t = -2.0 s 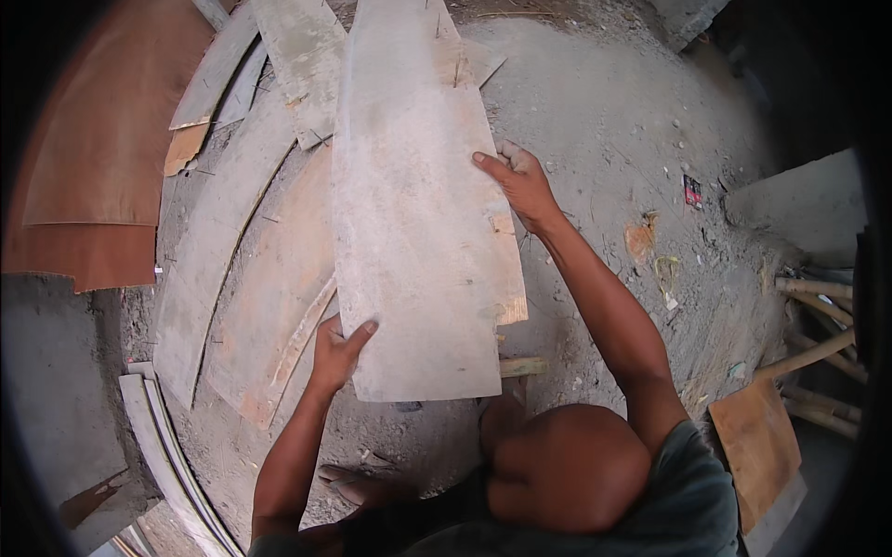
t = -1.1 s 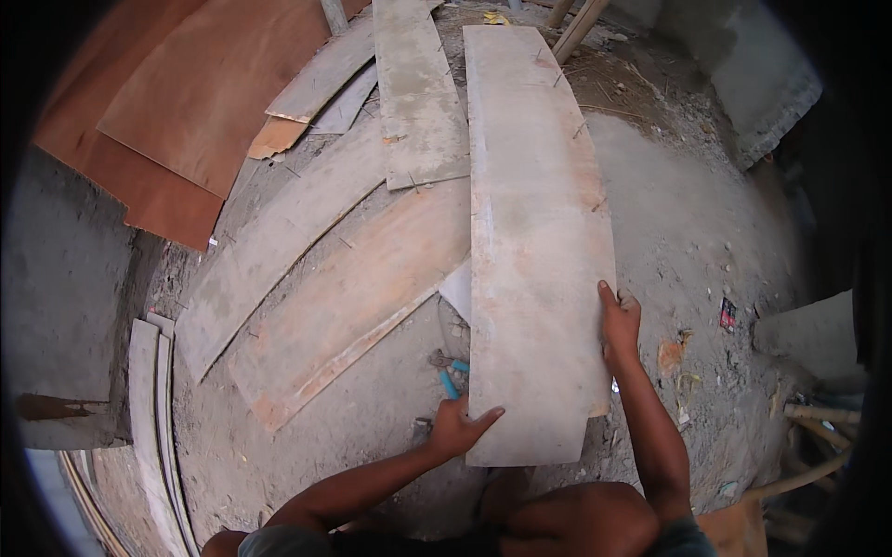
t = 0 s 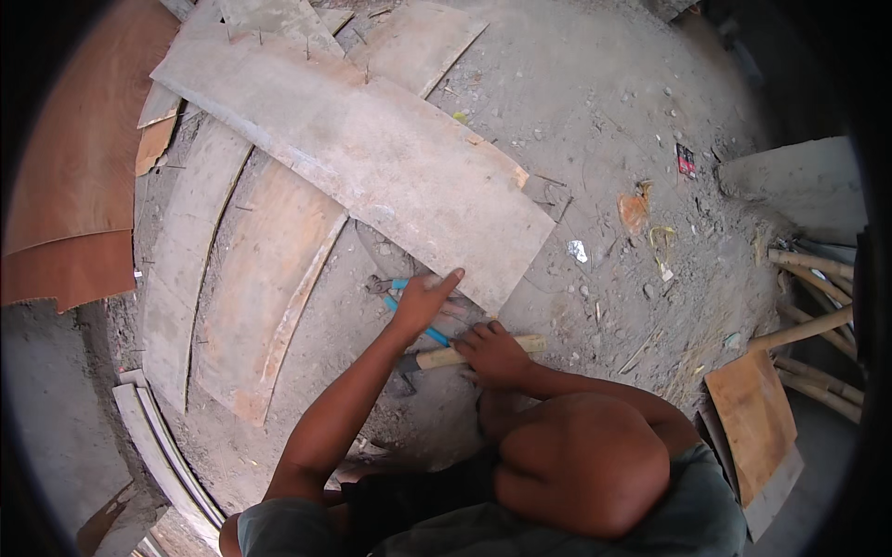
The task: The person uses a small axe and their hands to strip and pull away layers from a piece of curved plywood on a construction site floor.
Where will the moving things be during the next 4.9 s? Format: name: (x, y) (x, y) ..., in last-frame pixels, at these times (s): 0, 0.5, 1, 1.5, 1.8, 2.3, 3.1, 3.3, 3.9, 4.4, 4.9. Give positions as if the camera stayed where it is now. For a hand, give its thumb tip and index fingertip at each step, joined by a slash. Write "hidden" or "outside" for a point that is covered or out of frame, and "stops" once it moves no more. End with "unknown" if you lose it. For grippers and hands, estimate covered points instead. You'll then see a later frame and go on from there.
long grey plywood plank: (365, 150) (407, 172) (394, 169) (393, 168) (383, 169) (386, 167) (384, 170) (388, 170) (388, 170) (393, 163) (380, 168)
small axe with wooden handle: (446, 358) (460, 366) (509, 325) (543, 169) (543, 118) (535, 113) (537, 110) (522, 155) (536, 118) (516, 162) (547, 109)
left hand: (462, 270)/(457, 290) (504, 286)/(479, 313) (413, 221)/(420, 228) (432, 242)/(429, 256) (425, 246)/(423, 259) (428, 243)/(424, 261) (426, 244)/(423, 259) (430, 241)/(427, 256) (428, 243)/(424, 263) (435, 238)/(429, 256) (450, 205)/(414, 174)
right hand: (464, 369)/(461, 347) (468, 369)/(467, 354) (496, 357)/(489, 344) (528, 179)/(536, 180) (520, 124)/(532, 127) (519, 120)/(536, 108) (516, 116)/(534, 112) (511, 167)/(526, 154) (512, 134)/(531, 127) (502, 160)/(517, 151) (522, 106)/(531, 112)

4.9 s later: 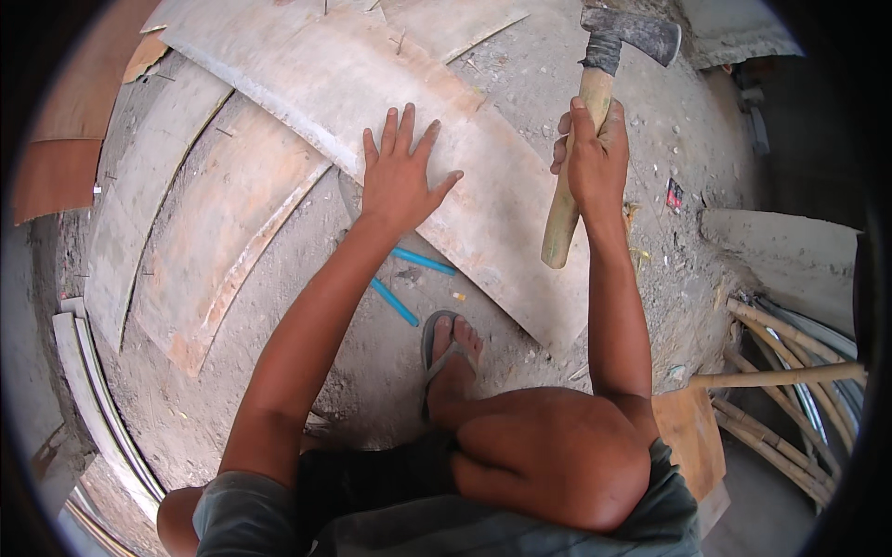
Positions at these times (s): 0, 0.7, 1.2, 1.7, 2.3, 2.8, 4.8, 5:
long grey plywood plank: (397, 118) hidden hidden hidden (416, 130) (434, 155) hidden hidden
small axe with wooden handle: (591, 111) (559, 114) (534, 142) (536, 138) (564, 152) (622, 198) (526, 128) (547, 85)
thin rusty nail: hidden hidden hidden hidden (327, 5) (375, 33) hidden hidden
right hand: (571, 100)/(575, 109) (541, 103)/(547, 114) (522, 133)/(534, 140) (515, 146)/(527, 153) (548, 138)/(559, 146) (609, 187)/(618, 192) (513, 122)/(533, 121) (524, 74)/(545, 77)

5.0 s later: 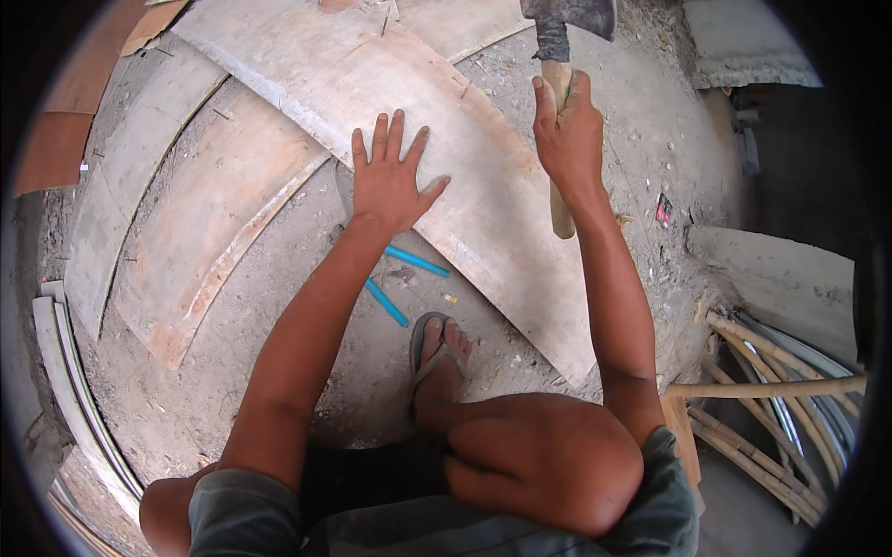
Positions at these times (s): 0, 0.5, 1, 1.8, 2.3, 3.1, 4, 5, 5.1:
long grey plywood plank: hidden (446, 153) (435, 155) (438, 143) (457, 178) (464, 165) (459, 168) (458, 172) (454, 173)
small axe with wooden handle: (557, 95) (521, 135) (511, 132) (571, 165) (616, 227) (567, 86) (540, 110) (559, 72) (593, 62)
thin rusty nail: hidden (399, 21) (388, 21) (400, 25) (459, 90) (476, 94) stops
right hand: (537, 81)/(556, 86) (510, 125)/(529, 123) (490, 138)/(507, 136) (556, 146)/(569, 152) (604, 207)/(618, 209) (541, 69)/(550, 68) (518, 107)/(531, 93) (528, 72)/(544, 54) (554, 38)/(570, 40)

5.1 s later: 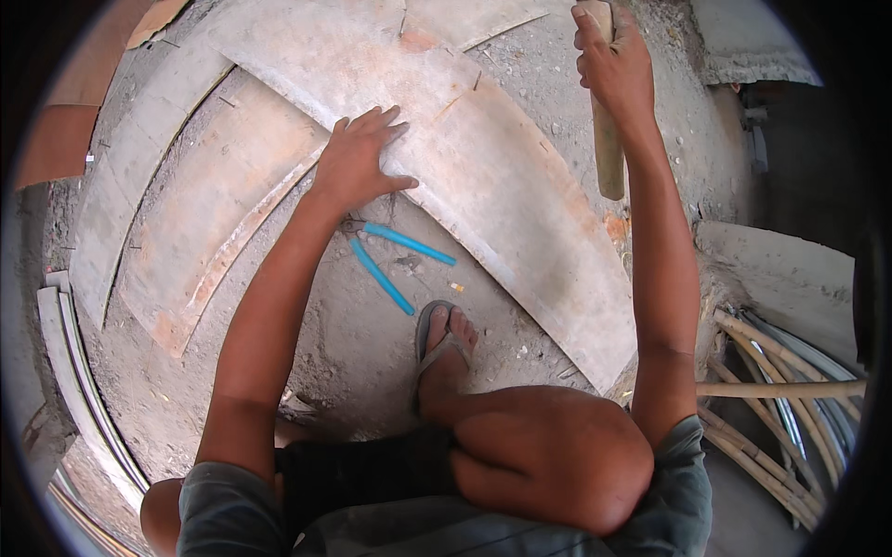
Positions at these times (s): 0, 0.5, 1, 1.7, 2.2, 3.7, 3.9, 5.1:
long grey plywood plank: (460, 160) (465, 158) (472, 160) (461, 164) (465, 161) (497, 189) (501, 180) hidden
small axe with wooden handle: (599, 49) (604, 60) (570, 96) (565, 81) (565, 108) (603, 211) (617, 179) (542, 126)
left hand: (406, 183)/(401, 127) (409, 181)/(405, 126) (415, 179)/(411, 128) (404, 183)/(402, 128) (409, 184)/(408, 129) (440, 137)/(412, 115) (471, 134)/(457, 89) unknown
right hand: (559, 24)/(576, 28) (584, 29)/(587, 37) (545, 82)/(560, 86) (532, 53)/(547, 60) (543, 78)/(551, 85) (585, 204)/(594, 203) (602, 174)/(624, 165) (526, 111)/(537, 90)

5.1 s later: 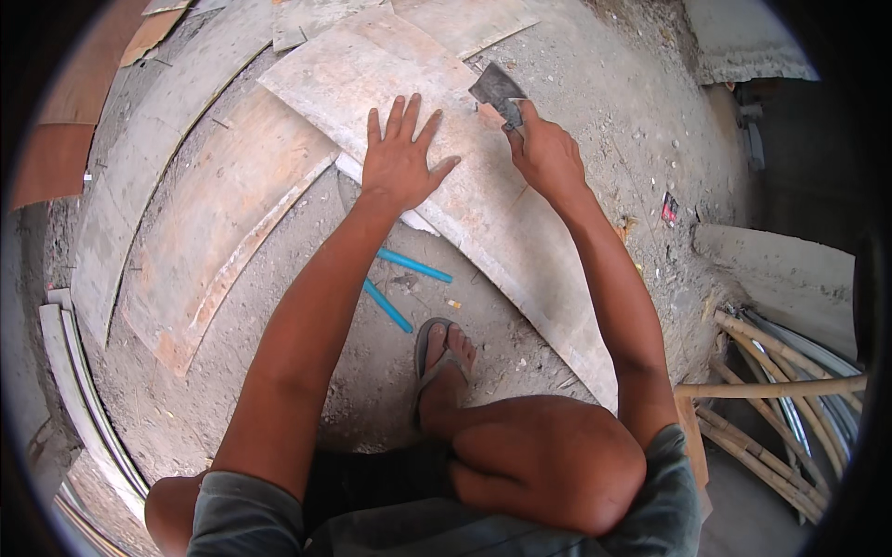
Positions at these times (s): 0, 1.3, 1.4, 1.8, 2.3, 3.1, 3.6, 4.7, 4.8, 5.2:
long grey plywood plank: hidden hidden hidden (489, 196) (495, 190) (577, 131) (479, 118) (300, 152) (299, 147) (255, 199)
small axe with wooden handle: (530, 142) (533, 136) (529, 149) (501, 280) (406, 344) stops
thin rusty nail: hidden hidden hidden hidden hidden (536, 167) (536, 167) (279, 261) (272, 242) (311, 234)
right hand: (513, 127)/(525, 104) (513, 123)/(524, 101) (506, 142)/(518, 123) (479, 309)/(474, 276) (511, 295)/(528, 246) (672, 247)/(670, 205) (666, 137)/(609, 59) (276, 279)/(296, 269) (275, 262)/(291, 250) (306, 251)/(320, 248)

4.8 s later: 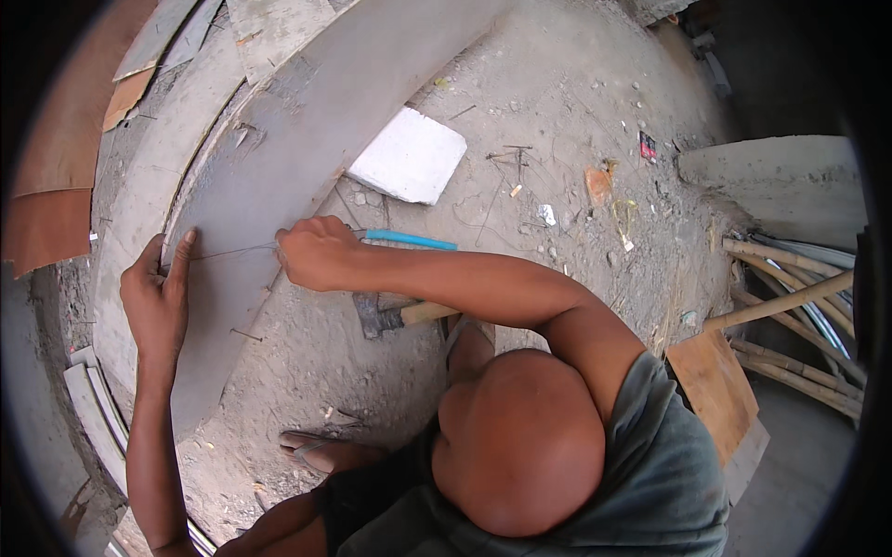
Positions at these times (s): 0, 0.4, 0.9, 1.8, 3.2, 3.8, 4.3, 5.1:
long grey plywood plank: (286, 150) (256, 193) (245, 206) (264, 187) (280, 183) (302, 164) (227, 217) hidden
thin rusty nail: (276, 246) (311, 236) (305, 240) hidden hidden hidden hidden hidden
thin rusty nail: (247, 334) (247, 334) (247, 334) (247, 334) (306, 240) hidden hidden hidden
left hand: (190, 237)/(169, 242) (209, 221)/(205, 224) (185, 213)/(170, 193) (209, 239)/(204, 239) (257, 146)/(218, 164) (265, 160)/(226, 180) (188, 291)/(175, 286) outside
right hand: (281, 260)/(295, 250) (309, 248)/(321, 245) (304, 256)/(325, 254) (405, 129)/(387, 143) (339, 236)/(356, 229) (455, 141)/(473, 143) (577, 67)/(546, 70) unknown

